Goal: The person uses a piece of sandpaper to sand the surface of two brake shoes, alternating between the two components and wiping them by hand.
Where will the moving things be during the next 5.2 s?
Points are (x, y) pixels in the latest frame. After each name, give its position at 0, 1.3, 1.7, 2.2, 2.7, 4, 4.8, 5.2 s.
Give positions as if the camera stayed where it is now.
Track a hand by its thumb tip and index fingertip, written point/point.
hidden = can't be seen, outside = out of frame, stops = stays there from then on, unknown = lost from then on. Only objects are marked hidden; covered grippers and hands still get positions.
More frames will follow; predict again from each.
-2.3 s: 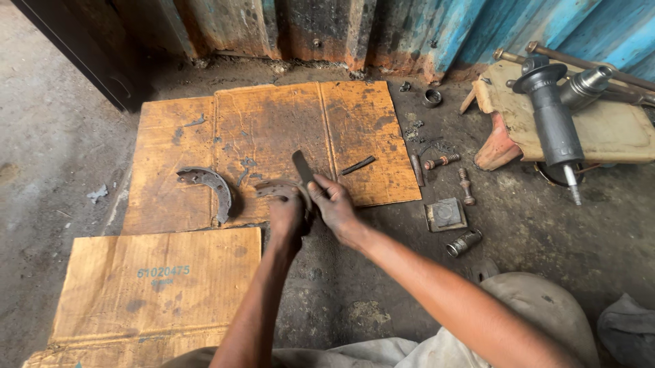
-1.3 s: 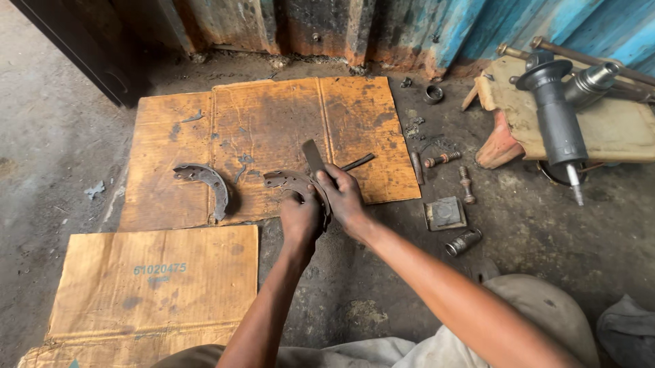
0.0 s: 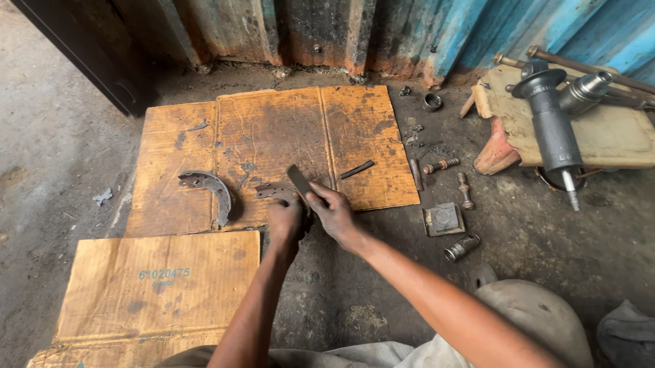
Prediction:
curved metal brake shoe: (291, 193) (302, 190) (297, 183) (284, 189) (301, 186) (310, 193) (294, 187) (283, 191)
flat dark metal file: (302, 185) (312, 173) (315, 174) (301, 177) (313, 171) (322, 163) (307, 171) (297, 181)
left hand: (298, 193)/(307, 209) (306, 191)/(316, 207) (300, 186)/(310, 203) (291, 187)/(304, 202) (299, 185)/(309, 199) (305, 190)/(317, 199) (299, 185)/(310, 200) (294, 187)/(305, 203)
right hand: (313, 197)/(312, 182) (312, 190)/(304, 180) (316, 187)/(312, 179) (305, 188)/(298, 174) (318, 179)/(312, 166) (321, 174)/(313, 167) (318, 182)/(313, 169) (310, 188)/(306, 174)

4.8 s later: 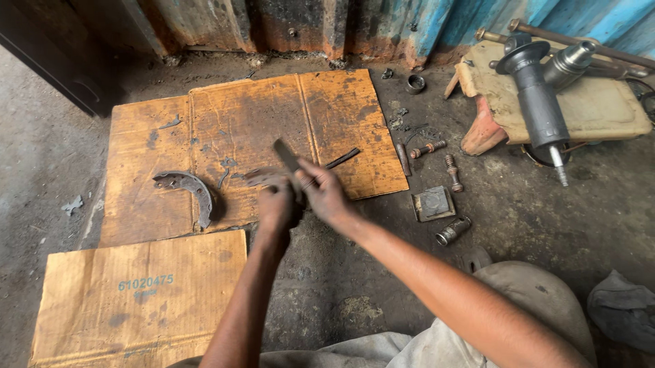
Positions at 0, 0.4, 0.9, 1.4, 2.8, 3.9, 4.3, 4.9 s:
curved metal brake shoe: (278, 181) (267, 186) (284, 182) (300, 183) (308, 186) (300, 184) (305, 181) (269, 183)
flat dark metal file: (292, 164) (281, 175) (296, 169) (304, 164) (305, 161) (299, 162) (309, 158) (284, 172)
left hand: (284, 178)/(297, 193) (279, 181)/(292, 197) (285, 182)/(298, 196) (297, 185)/(311, 195) (310, 188)/(321, 204) (301, 185)/(314, 202) (310, 184)/(314, 205) (268, 178)/(285, 189)
right hand: (303, 174)/(297, 161) (295, 181)/(290, 167) (297, 184)/(290, 171) (310, 175)/(304, 162) (305, 173)/(300, 163) (304, 180)/(296, 170) (309, 169)/(301, 161) (288, 185)/(282, 172)

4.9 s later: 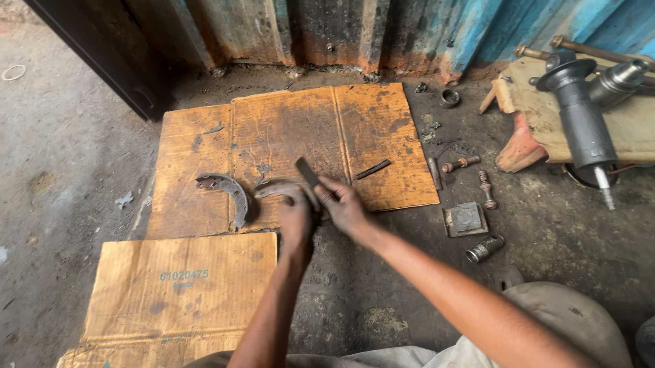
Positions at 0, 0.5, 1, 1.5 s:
curved metal brake shoe: (296, 189) (305, 187) (293, 194) (314, 190)
flat dark metal file: (311, 179) (325, 169) (309, 179) (329, 167)
left hand: (295, 184)/(311, 196) (299, 187)/(314, 190) (287, 191)/(300, 196) (305, 190)/(324, 199)
right hand: (314, 192)/(309, 179) (326, 188)/(325, 175) (314, 193)/(312, 176) (329, 180)/(324, 172)

